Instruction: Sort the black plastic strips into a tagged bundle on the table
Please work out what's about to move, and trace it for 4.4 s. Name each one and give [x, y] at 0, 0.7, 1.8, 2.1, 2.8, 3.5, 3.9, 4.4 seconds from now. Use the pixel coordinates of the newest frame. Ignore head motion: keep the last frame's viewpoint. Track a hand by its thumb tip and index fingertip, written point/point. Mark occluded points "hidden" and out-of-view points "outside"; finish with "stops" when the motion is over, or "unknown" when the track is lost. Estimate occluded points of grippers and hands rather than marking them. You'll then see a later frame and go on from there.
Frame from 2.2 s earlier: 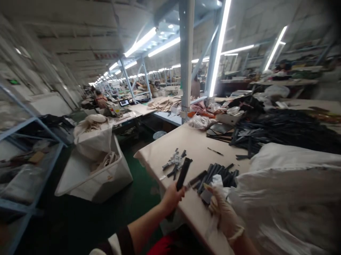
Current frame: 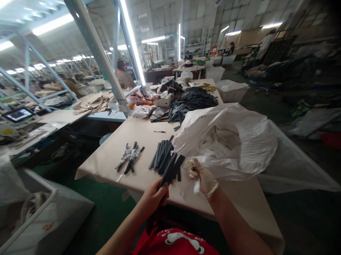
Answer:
bunch of black plastic strips: [168, 174] [167, 171] [144, 159] [123, 150] [151, 149] [164, 166] [165, 168] [160, 166]
bunch of clear plastic sleeves: [194, 174] [197, 161] [153, 160] [153, 152] [164, 150] [196, 152] [197, 154] [189, 152]
left hand: [168, 184]/[169, 187] [167, 180]/[165, 183] [146, 163]/[146, 167] [126, 151]/[126, 153] [153, 152]/[153, 153] [170, 171]/[165, 176] [168, 173]/[165, 177] [164, 173]/[162, 175]
right hand: [194, 158]/[192, 164] [189, 161]/[189, 165] [155, 151]/[154, 156] [151, 145]/[149, 147] [158, 150]/[159, 157] [192, 152]/[190, 159] [194, 154]/[191, 160] [181, 155]/[177, 159]

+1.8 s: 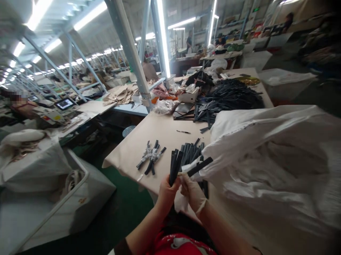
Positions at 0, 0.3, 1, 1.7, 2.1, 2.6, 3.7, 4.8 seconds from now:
bunch of black plastic strips: [174, 172] [147, 151] [183, 162] [213, 204] [213, 207] [200, 194] [196, 203] [163, 172]
bunch of clear plastic sleeves: [186, 178] [182, 162] [202, 166] [267, 192] [270, 195] [255, 190] [229, 224] [172, 181]
left hand: [176, 179]/[175, 182] [149, 152]/[149, 154] [187, 167]/[184, 167] [225, 219]/[211, 218] [224, 223]/[212, 220] [206, 208]/[202, 207] [199, 216]/[195, 217] [162, 174]/[162, 179]
right hand: [191, 168]/[187, 172] [180, 153]/[177, 155] [194, 166]/[193, 173] [263, 192]/[253, 199] [264, 194]/[254, 201] [241, 193]/[228, 193] [219, 209]/[211, 204] [171, 169]/[169, 174]

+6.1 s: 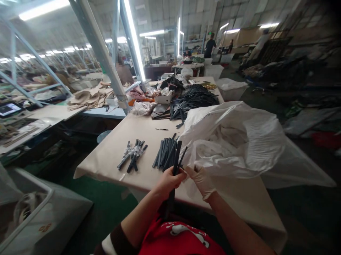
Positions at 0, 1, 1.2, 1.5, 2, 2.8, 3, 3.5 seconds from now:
bunch of black plastic strips: [176, 166] [186, 191] [190, 194] [191, 198] [190, 191] [170, 169] [147, 160] [148, 145]
bunch of clear plastic sleeves: [192, 164] [205, 183] [210, 181] [214, 182] [215, 190] [174, 187] [169, 165] [157, 145]
black plastic strip with sleeve: hidden hidden hidden [189, 179] [189, 172] [175, 161] [156, 158] [145, 153]
left hand: [187, 173]/[182, 174] [185, 195]/[186, 197] [189, 200]/[188, 200] [193, 198]/[191, 202] [191, 193]/[188, 191] [168, 179]/[167, 185] [148, 164]/[147, 171] [149, 147]/[150, 151]
right hand: [184, 166]/[189, 174] [203, 166]/[201, 170] [209, 165]/[209, 174] [209, 168]/[209, 176] [200, 179]/[196, 182] [177, 163]/[172, 169] [165, 158]/[163, 159] [162, 136]/[159, 137]

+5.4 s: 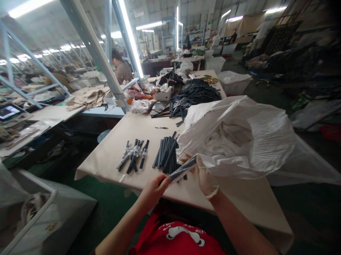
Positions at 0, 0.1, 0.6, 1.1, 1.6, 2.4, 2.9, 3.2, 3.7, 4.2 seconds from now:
bunch of black plastic strips: [175, 175] [178, 162] [153, 152] [140, 152] stops
bunch of clear plastic sleeves: hidden hidden hidden hidden [214, 139] [226, 162] [240, 178] [238, 189] [216, 173] [259, 201]
small clear plastic scrap: hidden hidden hidden hidden hidden hidden hidden [189, 178] [204, 157] [238, 152]
left hand: [171, 176]/[171, 184] [168, 169]/[169, 175] [149, 153]/[148, 156] [143, 145]/[145, 141] [162, 140]/[163, 136] [222, 144]/[220, 144] [198, 184]/[196, 177] [192, 187]/[192, 189] [208, 152]/[203, 155] [219, 153]/[219, 158]
right hand: [190, 161]/[177, 161] [179, 157]/[169, 155] [163, 147]/[161, 149] [204, 136]/[204, 139] [210, 136]/[210, 138] [232, 149]/[227, 146] [240, 165]/[233, 155] [238, 170]/[239, 169] [203, 183]/[201, 181] [254, 189]/[256, 196]

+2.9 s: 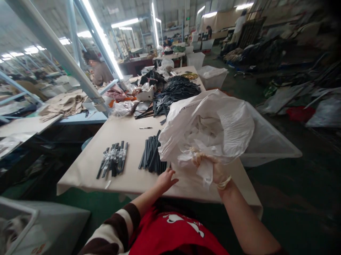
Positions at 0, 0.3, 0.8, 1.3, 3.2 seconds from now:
bunch of clear plastic sleeves: [204, 168] [202, 178] [183, 166] [213, 186] [156, 159]
small clear plastic scrap: hidden [170, 174] [169, 154] [203, 145] hidden
left hand: [177, 179]/[176, 172] [173, 183]/[174, 184] [173, 148]/[170, 152] [187, 148]/[189, 152] unknown
right hand: [203, 156]/[199, 148] [202, 161]/[203, 160] [171, 178]/[171, 177] [208, 176]/[212, 182] [157, 147]/[158, 151]

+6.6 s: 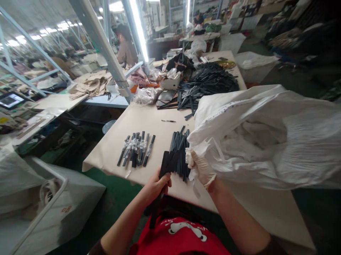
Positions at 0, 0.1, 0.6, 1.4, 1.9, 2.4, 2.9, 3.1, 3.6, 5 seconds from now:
bunch of clear plastic sleeves: [192, 169] [198, 174] [224, 204] [238, 196] [210, 210] [175, 180] [163, 149] [163, 151] [173, 164] [211, 197]
bunch of black plastic strips: [163, 177] [169, 183] [191, 217] [192, 215] [176, 197] [158, 174] [139, 151] [130, 144] [163, 157] [195, 205]
black plastic strip with sleeve: hidden hidden [196, 182] [192, 179] [188, 169] [175, 160] [150, 150] stops
left hand: [170, 173]/[170, 176] [178, 185]/[175, 188] [198, 217]/[200, 225] [201, 218]/[198, 219] [185, 197]/[182, 196] [162, 176]/[163, 179] [142, 148]/[143, 151] [134, 143]/[136, 146] [168, 163]/[166, 166] [193, 211]/[192, 217]
right hand: [192, 151]/[194, 161] [200, 154]/[201, 165] [219, 171]/[215, 182] [218, 195]/[218, 199] [200, 196]/[199, 202] [172, 161]/[168, 165] [159, 144]/[158, 146] [163, 140]/[159, 142] [165, 166]/[162, 168] [211, 178]/[204, 184]

